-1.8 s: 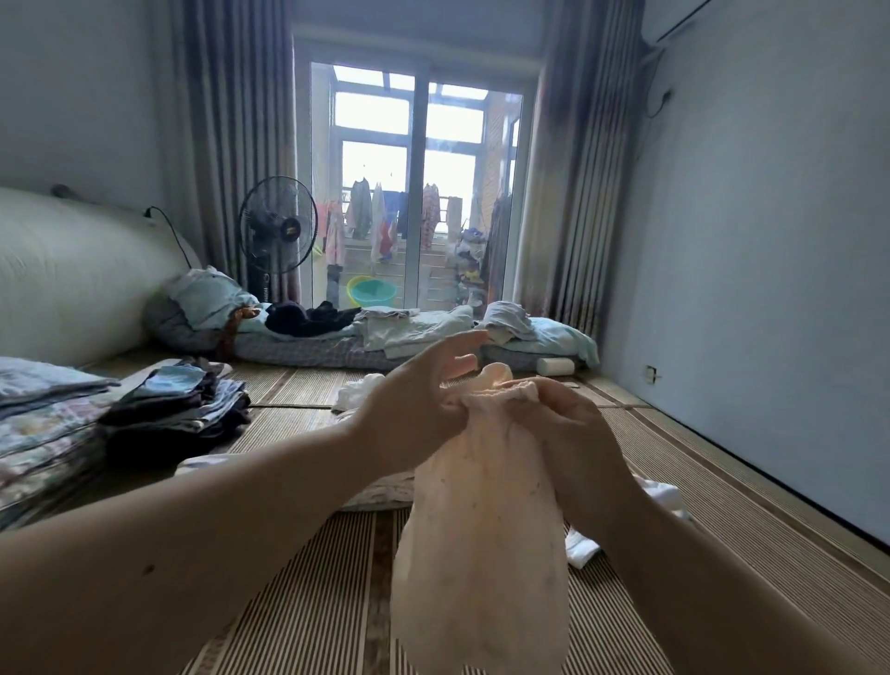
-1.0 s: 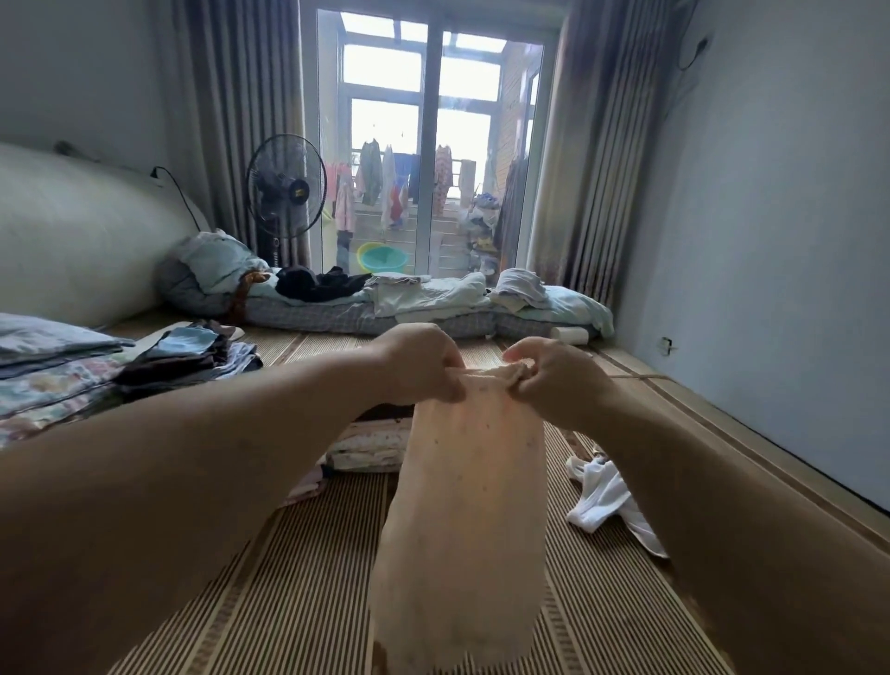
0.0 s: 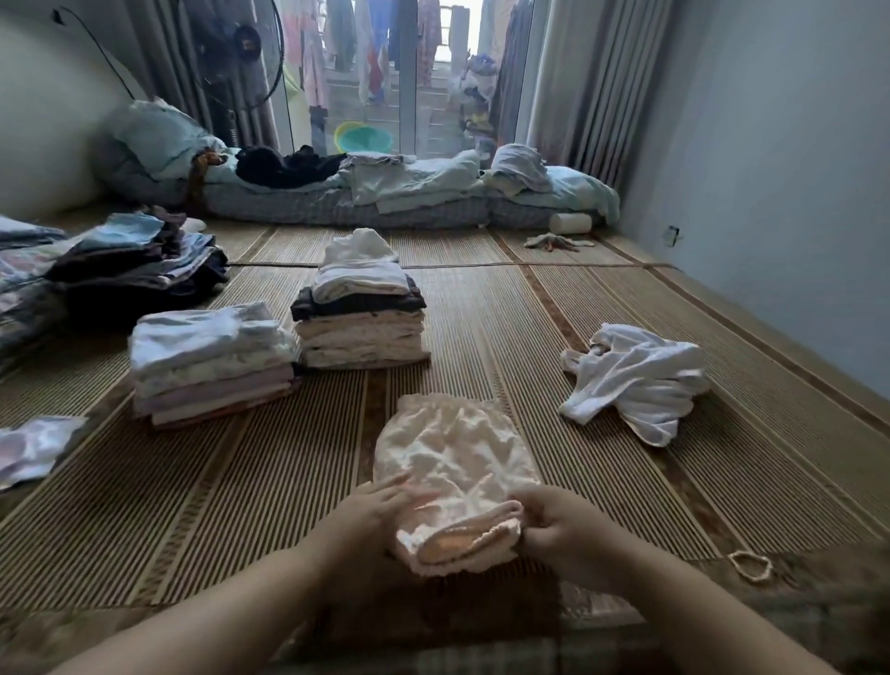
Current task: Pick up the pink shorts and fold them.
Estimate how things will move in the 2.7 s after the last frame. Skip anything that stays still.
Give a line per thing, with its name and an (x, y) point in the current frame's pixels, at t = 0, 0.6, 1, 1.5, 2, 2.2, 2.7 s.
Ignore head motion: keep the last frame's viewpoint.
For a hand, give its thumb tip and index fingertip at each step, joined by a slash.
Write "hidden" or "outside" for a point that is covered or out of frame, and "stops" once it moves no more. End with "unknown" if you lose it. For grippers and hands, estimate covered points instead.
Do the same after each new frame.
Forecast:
pink shorts: (453, 476) (446, 455) (455, 460) (449, 447) (371, 237) (362, 278) (359, 274)
left hand: (436, 572)/(455, 494) (431, 425)/(416, 393) (426, 432)/(415, 411) (410, 443)/(432, 406) (340, 232)/(344, 201) (341, 263)/(327, 258) (358, 286)/(321, 259)
right hand: (497, 545)/(488, 543) (461, 412)/(459, 379) (477, 439)/(522, 414) (486, 426)/(470, 407) (410, 230)/(397, 210) (376, 261)/(379, 256) (362, 286)/(381, 247)

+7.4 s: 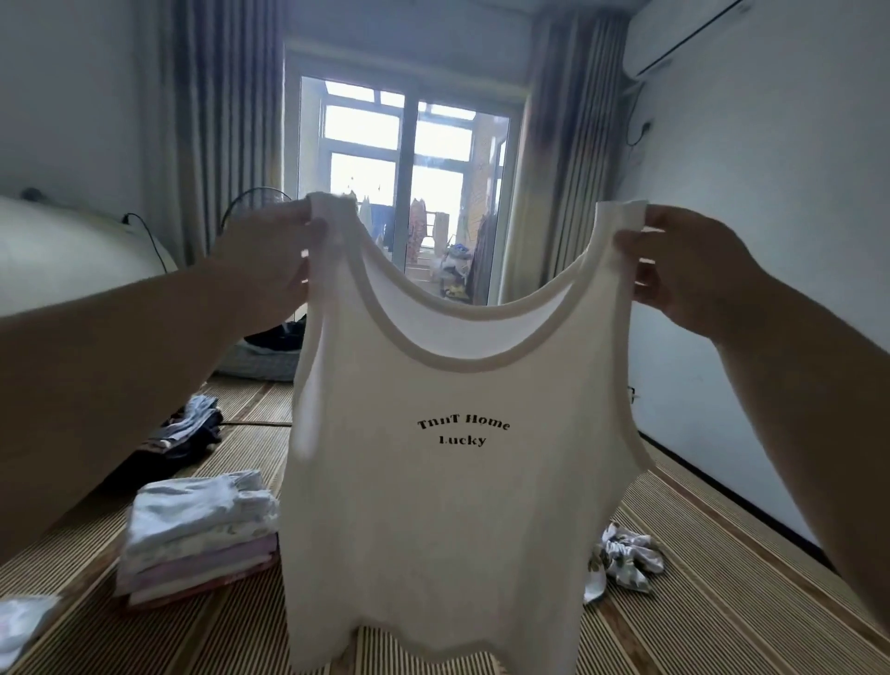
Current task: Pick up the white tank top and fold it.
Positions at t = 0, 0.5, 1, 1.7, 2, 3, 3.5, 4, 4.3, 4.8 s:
white tank top: (456, 480) (445, 460) (475, 454) (564, 438) (538, 465) (474, 497) (471, 488) (471, 540) (471, 552) (463, 613)
right hand: (610, 244)/(603, 222) (495, 256)/(488, 253) (501, 234)/(507, 244) (584, 215)/(567, 193) (539, 265)/(528, 258) (654, 264)/(653, 258) (690, 206)/(691, 219) (594, 316)/(594, 322) (558, 391)/(556, 394) (558, 642)/(545, 632)

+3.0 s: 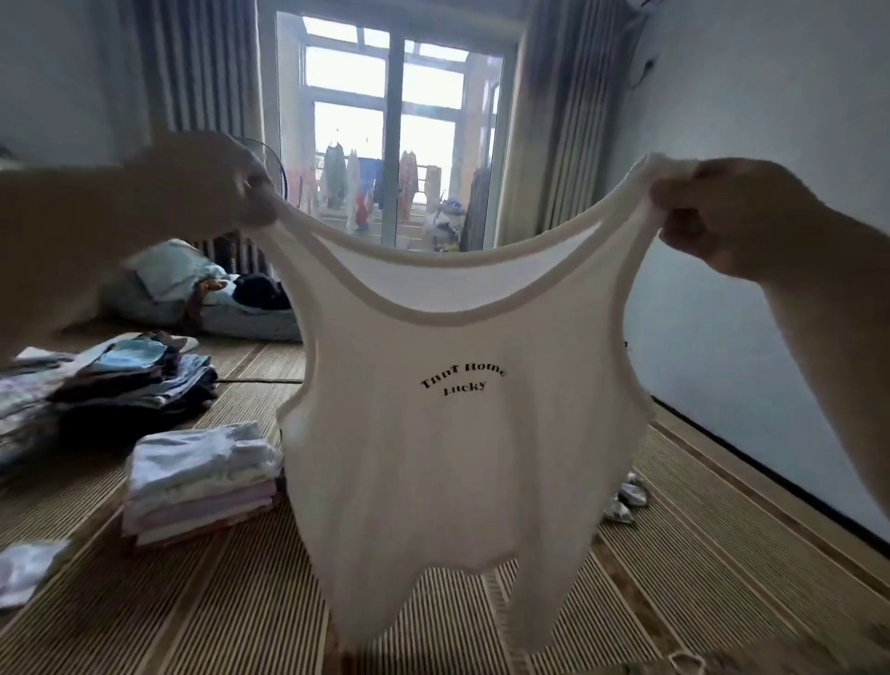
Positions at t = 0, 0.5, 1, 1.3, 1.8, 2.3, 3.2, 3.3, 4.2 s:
white tank top: (462, 431) (458, 422) (461, 474) (463, 488) (455, 542) (457, 544) (358, 604) (350, 607) (379, 605)
right hand: (646, 189)/(645, 182) (686, 119)/(686, 131) (584, 253)/(584, 259) (548, 335)/(546, 337) (545, 564)/(532, 556) (481, 563)/(494, 539) (383, 571)/(403, 539) (372, 546)/(386, 515) (490, 471)/(496, 500)

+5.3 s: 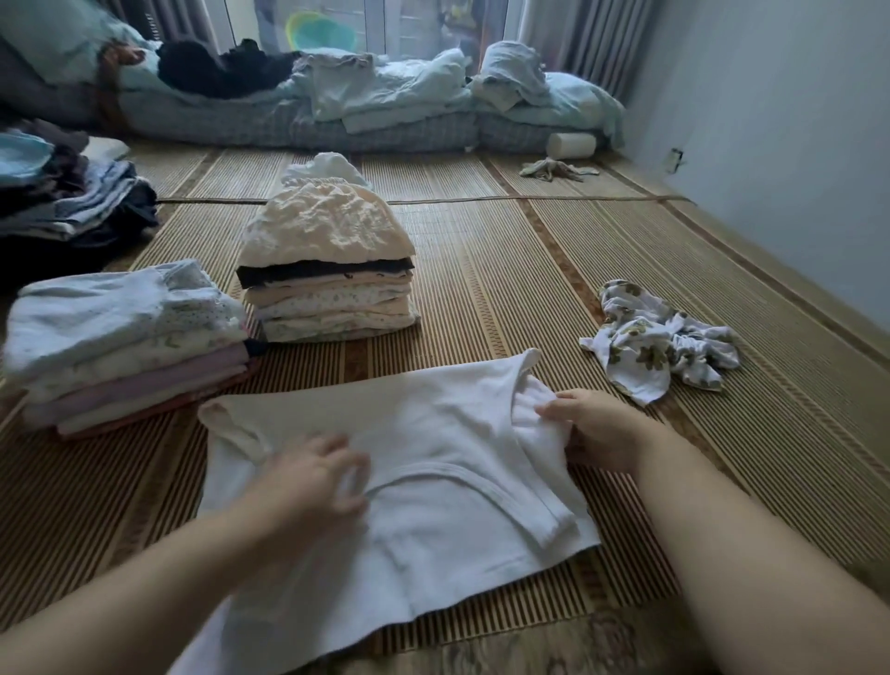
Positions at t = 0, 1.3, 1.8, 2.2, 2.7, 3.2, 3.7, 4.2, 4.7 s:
white tank top: (403, 487) (406, 508) (413, 517) (441, 520) (447, 531) (451, 555) (491, 567) (534, 467) (524, 464)
left hand: (368, 491)/(368, 441) (366, 563)/(374, 480) (370, 560)/(371, 474) (437, 583)/(410, 499) (288, 574)/(309, 474) (232, 661)/(276, 535) (229, 574)/(272, 536) (448, 340)/(460, 324) (473, 447)/(475, 396)
right hand: (532, 415)/(529, 420) (499, 421)/(533, 388) (444, 510)/(473, 443) (494, 492)/(517, 418) outside (404, 649)/(373, 672) (622, 561)/(575, 531) (668, 427)/(631, 431) (481, 534)/(522, 459)

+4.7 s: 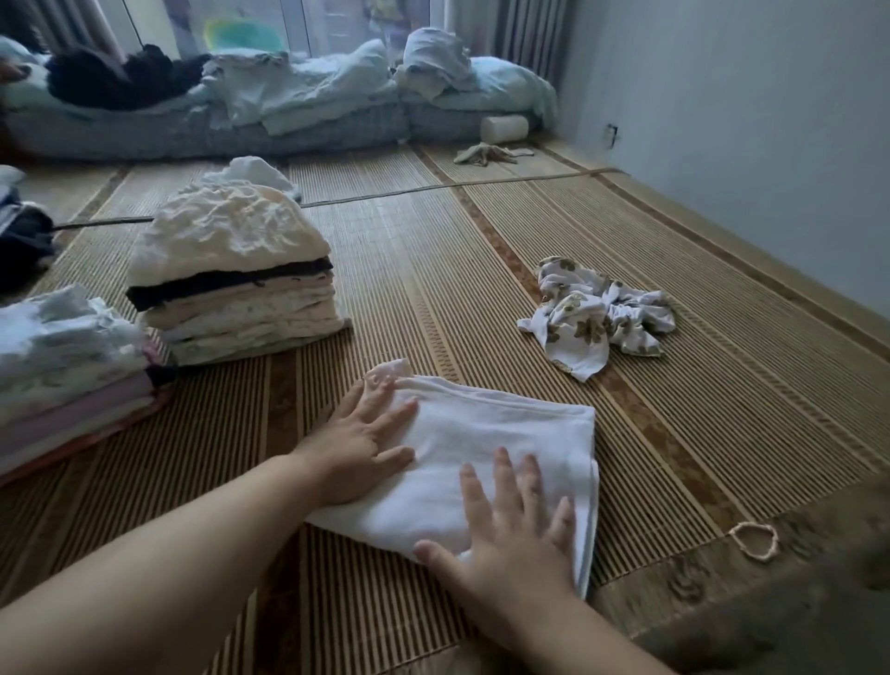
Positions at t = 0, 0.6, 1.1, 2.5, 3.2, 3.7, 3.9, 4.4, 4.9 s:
white tank top: (466, 459) (455, 478) (444, 459) (377, 524) (356, 554) (357, 572) (360, 580) (310, 581) outside
left hand: (413, 449)/(413, 395) (374, 464)/(336, 399) (386, 479)/(374, 426) (413, 425)/(406, 378) (306, 504)/(255, 457) (267, 519)/(307, 501) (277, 520)/(298, 505) (289, 561)/(292, 465) outside
right hand: (419, 542)/(463, 454) (511, 427)/(550, 421) (520, 441)/(512, 396) (394, 531)/(412, 454) (446, 470)/(472, 472) (480, 465)/(483, 482) (469, 560)/(491, 526) (424, 508)/(401, 453) (10, 280)/outside

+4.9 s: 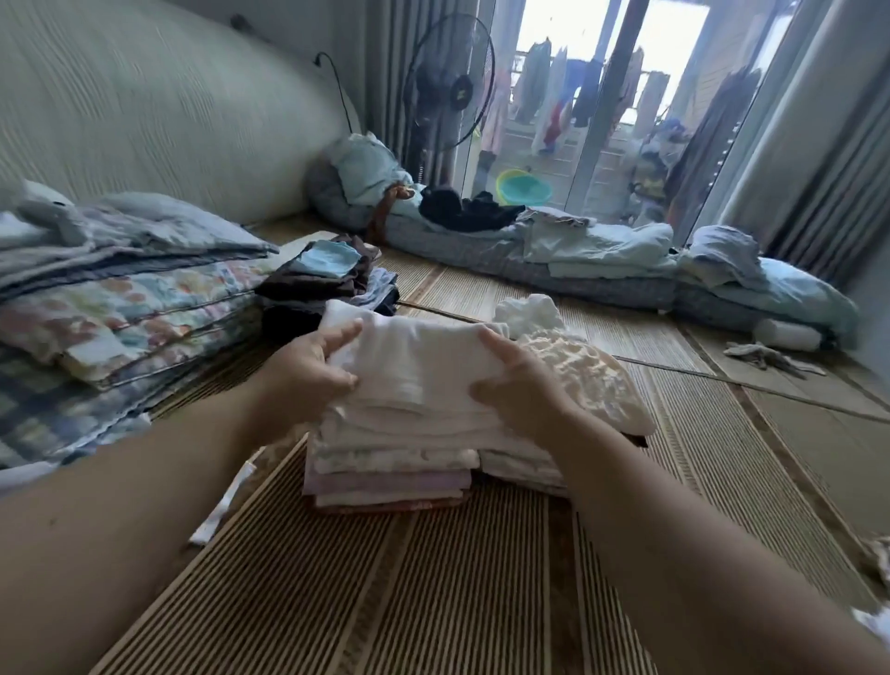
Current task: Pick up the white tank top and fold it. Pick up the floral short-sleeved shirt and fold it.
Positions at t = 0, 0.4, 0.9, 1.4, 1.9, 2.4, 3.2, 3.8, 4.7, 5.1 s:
white tank top: (410, 369) (386, 403) (416, 437) stops
left hand: (352, 386)/(359, 327) (345, 431)/(346, 387) (568, 534)/(560, 449) outside outside (865, 387)/outside unknown
right hand: (468, 390)/(476, 322) (447, 409)/(446, 390) (573, 503)/(586, 427) outside outside outside outside outside outside outside

